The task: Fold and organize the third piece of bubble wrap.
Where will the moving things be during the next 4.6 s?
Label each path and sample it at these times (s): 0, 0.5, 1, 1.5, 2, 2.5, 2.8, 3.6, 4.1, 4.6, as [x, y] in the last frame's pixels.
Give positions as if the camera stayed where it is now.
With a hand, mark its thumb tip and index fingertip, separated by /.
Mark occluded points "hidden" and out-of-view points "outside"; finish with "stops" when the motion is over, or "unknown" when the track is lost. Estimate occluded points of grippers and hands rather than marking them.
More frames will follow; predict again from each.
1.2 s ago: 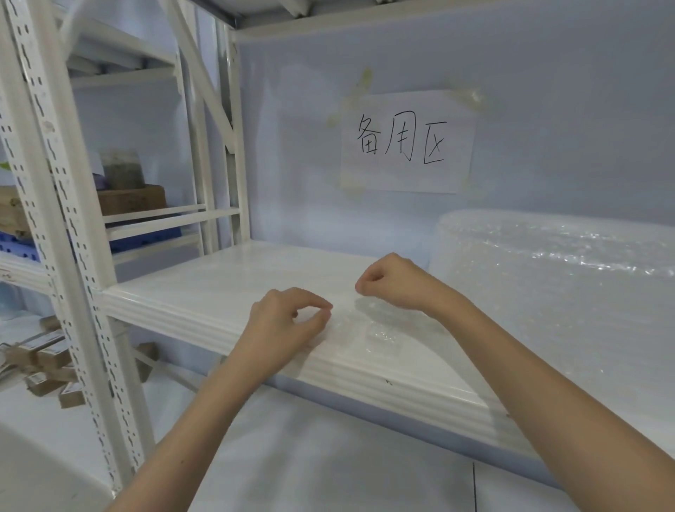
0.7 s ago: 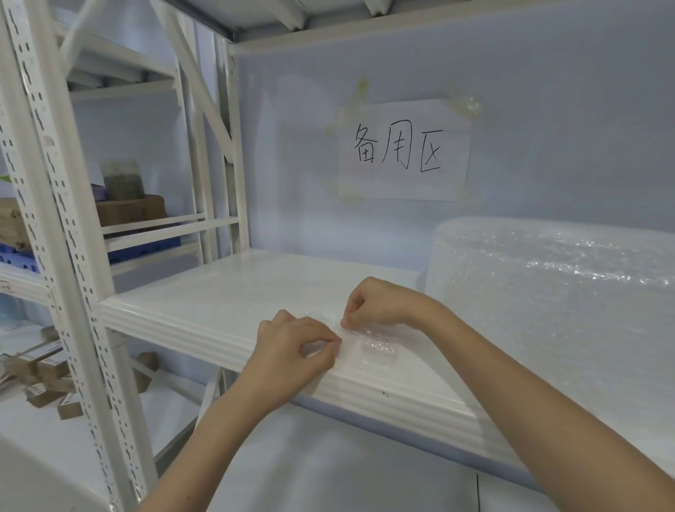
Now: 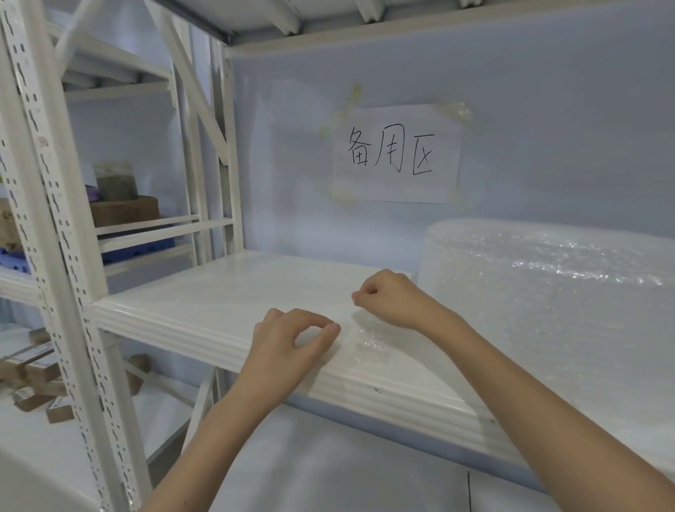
small clear bubble wrap piece: [361, 340] [377, 339] [374, 339] [367, 327] [371, 315] [369, 316] [363, 325] [355, 341] stops
left hand: [334, 321]/[340, 326] [375, 353]/[379, 336] [364, 328]/[365, 310] [357, 287]/[338, 304] [359, 301]/[363, 307] [361, 305]/[361, 311] [350, 319]/[343, 321] [344, 337]/[332, 336] [342, 340]/[327, 344] [344, 338]/[324, 352]
right hand: [355, 295]/[380, 312] [390, 315]/[389, 330] [381, 324]/[377, 321] [376, 288]/[374, 283] [394, 275]/[384, 275] [375, 287]/[372, 292] [371, 302]/[371, 308] [362, 327]/[371, 332] [363, 330]/[375, 338] [361, 323]/[370, 330]

